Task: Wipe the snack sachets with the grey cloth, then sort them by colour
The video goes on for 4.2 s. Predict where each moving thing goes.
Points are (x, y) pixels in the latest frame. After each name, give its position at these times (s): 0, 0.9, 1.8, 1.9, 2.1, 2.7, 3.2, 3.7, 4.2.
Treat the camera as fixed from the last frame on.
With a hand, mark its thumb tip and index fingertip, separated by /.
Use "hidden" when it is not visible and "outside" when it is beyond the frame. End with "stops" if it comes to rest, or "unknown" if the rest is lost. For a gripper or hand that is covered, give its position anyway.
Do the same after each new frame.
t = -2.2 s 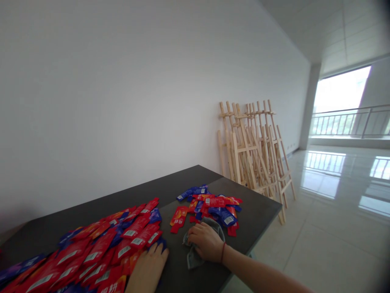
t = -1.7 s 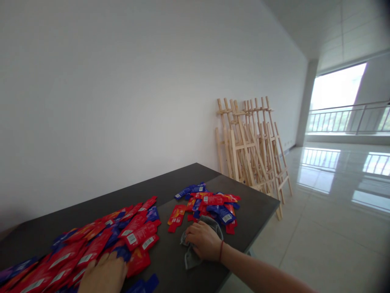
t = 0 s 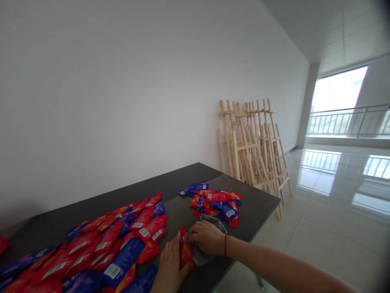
grey cloth: (204, 246) (203, 235) (208, 251) (206, 245) (204, 244) (208, 249) (204, 226) (212, 246) (210, 245)
red snack sachet: (185, 249) (185, 251) (189, 240) (189, 234) (185, 235) (186, 240) (187, 245) (193, 244) (189, 245)
left hand: (186, 261)/(182, 233) (187, 266)/(175, 227) (188, 260)/(188, 244) (187, 258)/(188, 244) (186, 252)/(183, 236) (187, 255)/(185, 232) (187, 256)/(187, 236) (187, 254)/(194, 232) (184, 242)/(191, 234)
right hand: (197, 247)/(188, 245) (184, 253)/(180, 253) (195, 248)/(188, 246) (194, 239)/(188, 237) (191, 241)/(184, 240) (203, 245)/(196, 249) (187, 237)/(182, 233) (208, 241)/(200, 244) (209, 239)/(200, 238)

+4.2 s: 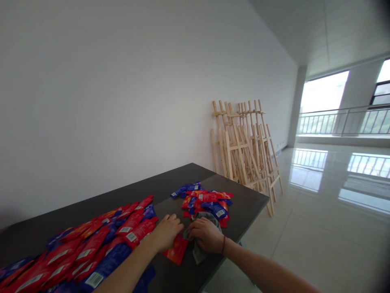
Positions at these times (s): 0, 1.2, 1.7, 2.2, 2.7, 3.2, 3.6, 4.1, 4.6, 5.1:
grey cloth: (200, 247) (201, 249) (197, 250) (193, 242) (194, 249) (193, 231) (194, 262) (197, 243) (196, 245) (195, 249)
red snack sachet: (177, 248) (179, 244) (174, 242) (170, 242) (175, 251) (173, 254) (171, 245) (171, 245) (172, 227) (131, 235)
left hand: (173, 245)/(180, 237) (169, 263)/(182, 253) (173, 278)/(189, 267) (170, 269)/(181, 253) (176, 267)/(178, 251) (172, 268)/(172, 242) (172, 269)/(164, 235) (172, 268)/(168, 237) (165, 241)/(175, 224) (124, 239)/(129, 232)
right hand: (198, 241)/(189, 240) (199, 243)/(190, 245) (187, 247)/(179, 248) (180, 244)/(176, 238) (181, 246)/(175, 243) (174, 243)/(170, 240) (178, 267)/(171, 268) (186, 266)/(175, 269) (192, 241)/(185, 236) (190, 243)/(184, 238)

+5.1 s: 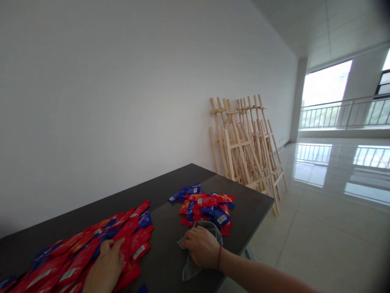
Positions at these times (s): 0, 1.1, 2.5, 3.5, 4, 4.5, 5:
grey cloth: (194, 260) (196, 259) (195, 244) (195, 245) (210, 270) (203, 280) (203, 249)
red snack sachet: (124, 247) (122, 257) stops
red snack sachet: (185, 208) (175, 218) (174, 256) (174, 256) (176, 251) (174, 252) (182, 244)
left hand: (117, 251)/(123, 243) (167, 227)/(173, 223) (174, 267)/(168, 239) (175, 269)/(165, 237) (163, 276)/(166, 239) (163, 273)/(167, 241) (186, 253)/(176, 233)
right hand: (189, 253)/(182, 248) (191, 254)/(182, 249) (178, 251)/(170, 250) (179, 250)/(173, 248) (201, 265)/(186, 273) (194, 278)/(179, 283) (203, 244)/(194, 245)

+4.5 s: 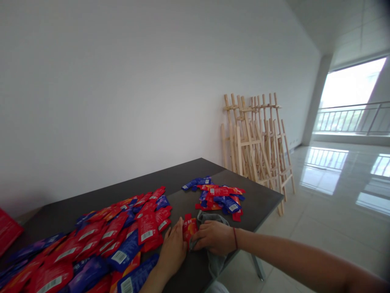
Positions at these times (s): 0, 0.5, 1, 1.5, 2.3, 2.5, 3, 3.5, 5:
grey cloth: (216, 253) (215, 230) (219, 234) (217, 238) (203, 224) (203, 240) (203, 234) (206, 226) (214, 242)
red snack sachet: (190, 230) (196, 223) (178, 216) (190, 233) (180, 230) (184, 238) (188, 239) (187, 242) (191, 238)
left hand: (180, 245)/(182, 221) (200, 231)/(190, 215) (186, 227)/(193, 216) (188, 251)/(195, 249) (184, 257)/(196, 252) (184, 246)/(183, 232) (186, 247)/(179, 226) (184, 248)/(182, 227) (192, 242)/(184, 228)
right hand: (208, 251)/(195, 253) (214, 226)/(206, 226) (218, 228)/(207, 230) (217, 231)/(204, 230) (184, 232)/(181, 227) (189, 238)/(185, 232) (192, 230)/(188, 227) (188, 241)/(188, 236) (210, 236)/(199, 232)

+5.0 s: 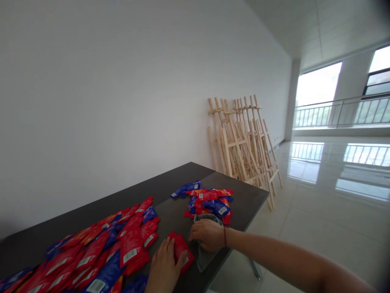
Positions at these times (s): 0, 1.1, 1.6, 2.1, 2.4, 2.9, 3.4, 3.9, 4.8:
grey cloth: (205, 251) (204, 250) (207, 246) (211, 222) (212, 221) (210, 220) (202, 243) (201, 258) (203, 231)
red snack sachet: (182, 251) (150, 250) (150, 263) stops
blue snack sachet: (179, 192) (179, 192) (179, 192) (179, 192) (182, 190) (179, 195) (181, 244) (180, 240) (178, 233)
left hand: (183, 254)/(174, 240) (170, 252)/(172, 234) (190, 254)/(192, 247) unknown
right hand: (201, 245)/(190, 243) (200, 248)/(190, 245) (200, 248)/(190, 245) (197, 244)/(190, 238) (197, 244)/(189, 240) (199, 244)/(190, 239) (198, 241)/(187, 234) (191, 253)/(181, 250) (191, 251)/(183, 247)

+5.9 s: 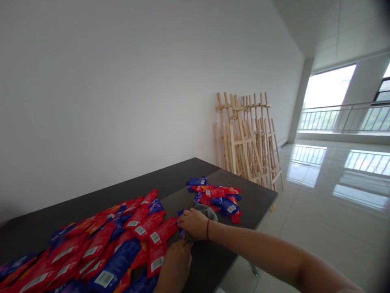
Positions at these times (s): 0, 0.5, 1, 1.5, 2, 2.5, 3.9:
grey cloth: (204, 215) (207, 233) (202, 237) (210, 230) (219, 244) (216, 244) (223, 250)
blue snack sachet: (182, 228) (186, 226) (182, 222) (181, 220) (151, 230) (173, 231) (173, 231)
red snack sachet: hidden hidden hidden (201, 209) (201, 209) (209, 208) (195, 208)
left hand: (184, 252)/(194, 244) (180, 245)/(188, 245) (180, 245)/(190, 243) (185, 243)/(190, 226) (166, 234)/(170, 225) (202, 211)/(204, 204) (215, 213)/(212, 205)
right hand: (183, 232)/(182, 229) (198, 229)/(191, 227) (189, 238)/(184, 234) (194, 246)/(190, 240) (217, 239)/(204, 232) (209, 239)/(204, 234) (216, 247)/(204, 242)

